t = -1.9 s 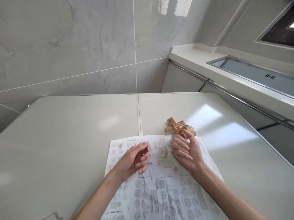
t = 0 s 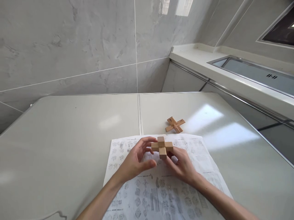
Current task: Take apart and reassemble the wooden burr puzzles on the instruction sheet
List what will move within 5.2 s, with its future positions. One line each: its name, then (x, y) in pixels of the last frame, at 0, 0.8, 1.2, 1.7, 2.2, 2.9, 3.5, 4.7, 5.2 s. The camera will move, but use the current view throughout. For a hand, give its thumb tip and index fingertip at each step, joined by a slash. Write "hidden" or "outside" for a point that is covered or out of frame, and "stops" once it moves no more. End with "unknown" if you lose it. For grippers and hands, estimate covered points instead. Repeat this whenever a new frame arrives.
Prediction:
light wooden burr puzzle: (162, 147) (156, 153) (154, 148) (156, 155) (156, 161) (157, 160) (157, 158) (157, 158) (160, 150)
left hand: (158, 163)/(156, 141) (160, 168)/(159, 140) (161, 163)/(156, 139) (162, 171)/(160, 144) (163, 177)/(161, 155) (164, 178)/(162, 152) (161, 176)/(162, 146) (166, 175)/(158, 148) (151, 152)/(145, 137)
right hand: (162, 154)/(162, 159) (164, 150)/(164, 162) (160, 155)/(158, 160) (166, 149)/(164, 154) (159, 169)/(161, 173) (159, 169)/(165, 175) (164, 153)/(163, 170) (164, 150)/(163, 157) (167, 145)/(169, 154)

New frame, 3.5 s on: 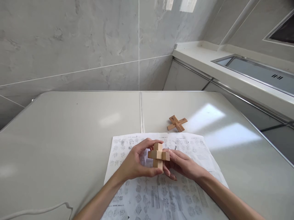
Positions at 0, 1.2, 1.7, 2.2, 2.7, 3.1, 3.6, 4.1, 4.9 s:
light wooden burr puzzle: (158, 156) (158, 156) (161, 148) (161, 147) (160, 146) (156, 148) (160, 142) (159, 143) (157, 145)
light notched wooden piece: hidden hidden (142, 142) (133, 139) (132, 139) (131, 139) (131, 139) (131, 139) (140, 146)
light notched wooden piece: hidden hidden hidden hidden hidden hidden (136, 137) (125, 139) (133, 146)
left hand: (162, 174)/(164, 144) (167, 173)/(160, 146) (152, 149)/(147, 135) (139, 146)/(136, 132) (149, 153)/(148, 141) (157, 157)/(152, 158) (138, 142)/(129, 150) (123, 142)/(115, 147) (148, 158)/(142, 139)
right hand: (166, 151)/(164, 168) (166, 148)/(164, 155) (169, 143)/(170, 152) (169, 143)/(170, 151) (168, 142)/(168, 151) (163, 148)/(159, 150) (163, 148)/(165, 148) (163, 148)/(165, 150) (161, 151)/(161, 148)

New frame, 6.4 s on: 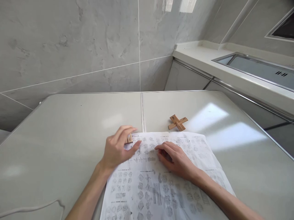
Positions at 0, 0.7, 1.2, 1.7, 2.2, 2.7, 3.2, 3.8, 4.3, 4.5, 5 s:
brown wooden cross puzzle: (177, 123) (177, 123) (177, 123) (176, 122) (159, 147) (156, 152) (155, 151) (157, 153) (149, 143) (148, 142) (148, 139)
brown notched wooden slat: hidden hidden hidden hidden hidden hidden hidden (159, 146) (161, 138) (160, 139) (158, 142)
brown notched wooden slat: hidden hidden hidden hidden hidden hidden hidden hidden (142, 148) (141, 144) (142, 139)
left hand: (140, 141)/(137, 131) (155, 155)/(152, 159) (155, 154)/(152, 159) (155, 154)/(152, 158) (162, 169)/(150, 135) (164, 175)/(159, 138) (164, 171)/(157, 138) (165, 173)/(158, 139) (139, 150)/(154, 135) (135, 142)/(155, 137) (135, 132)/(155, 138)
right hand: (161, 153)/(155, 151) (164, 144)/(161, 145) (180, 126)/(174, 132) (176, 130)/(174, 136) (165, 151)/(172, 161) (163, 148)/(162, 155) (163, 146)/(161, 148) (169, 142)/(166, 145) (168, 139)/(169, 140) (166, 140)/(167, 141) (162, 146)/(163, 146)

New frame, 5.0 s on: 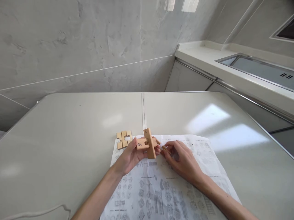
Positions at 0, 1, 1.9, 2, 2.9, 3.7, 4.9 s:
brown wooden cross puzzle: (150, 144) (159, 154) (164, 153) (163, 155) (160, 160) (163, 164) (162, 161)
brown notched wooden slat: (160, 145) (154, 141) stops
brown notched wooden slat: (143, 144) (156, 163) (176, 165) (176, 165) (175, 167) (172, 155) (172, 152)
left hand: (137, 136)/(158, 142) (162, 179)/(166, 147) (164, 157)/(169, 152) (163, 157)/(168, 153) (162, 162)/(166, 157) (162, 166)/(160, 164) (163, 161)/(168, 151)
right hand: (165, 150)/(165, 149) (162, 164)/(157, 153) (164, 159)/(163, 155) (163, 161)/(163, 157) (163, 166)/(161, 159) (169, 158)/(161, 155) (169, 156)/(163, 157)

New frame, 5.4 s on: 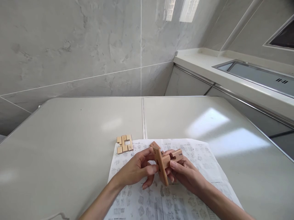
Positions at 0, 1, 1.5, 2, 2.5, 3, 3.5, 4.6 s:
brown wooden cross puzzle: (162, 167) (150, 155) (151, 157) (152, 155) (149, 157) (139, 154) (129, 152) (129, 152)
brown notched wooden slat: (155, 146) (155, 146) (155, 146) (160, 153) (152, 152) (144, 151) (137, 150) (137, 150)
brown notched wooden slat: (173, 158) (175, 151) (173, 150) (167, 152) (153, 157) (148, 152) (144, 148) (144, 148)
left hand: (162, 166)/(163, 162) (151, 152)/(149, 142) (150, 153)/(153, 148) (158, 157)/(157, 147) (160, 163)/(160, 145) (147, 152)/(151, 142) (162, 171)/(166, 174) (161, 171)/(165, 175)
right hand: (169, 161)/(164, 165) (172, 146)/(171, 149) (170, 147)/(170, 137) (169, 148)/(167, 142) (165, 160)/(158, 152) (165, 162)/(158, 152) (165, 160)/(158, 155) (164, 158)/(161, 161)

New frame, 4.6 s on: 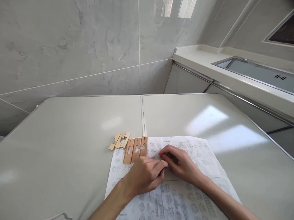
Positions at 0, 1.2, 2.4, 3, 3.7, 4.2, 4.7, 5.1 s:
light wooden burr puzzle: (120, 141) (121, 138) (174, 148) (178, 142) (194, 144) (186, 150) (192, 151) hidden
light notched wooden piece: (120, 141) (120, 137) (172, 146) (177, 142) (186, 133) (179, 136) (177, 141) (177, 146)
light notched wooden piece: (114, 142) (116, 138) (169, 144) (173, 138) (170, 137) (168, 137) (176, 147) (182, 154)
left hand: (160, 168)/(164, 172) (127, 135)/(117, 128) (174, 154)/(168, 139) (171, 142)/(170, 137) (169, 141)/(168, 137) (166, 139)/(165, 134) (173, 147)/(168, 135) (177, 152)/(181, 150)
right hand: (164, 155)/(160, 158) (164, 156)/(160, 158) (180, 141)/(166, 138) (183, 135)/(173, 141) (191, 126)/(178, 132) (177, 134)/(171, 136) (181, 132)/(177, 140) (180, 138)/(171, 141)

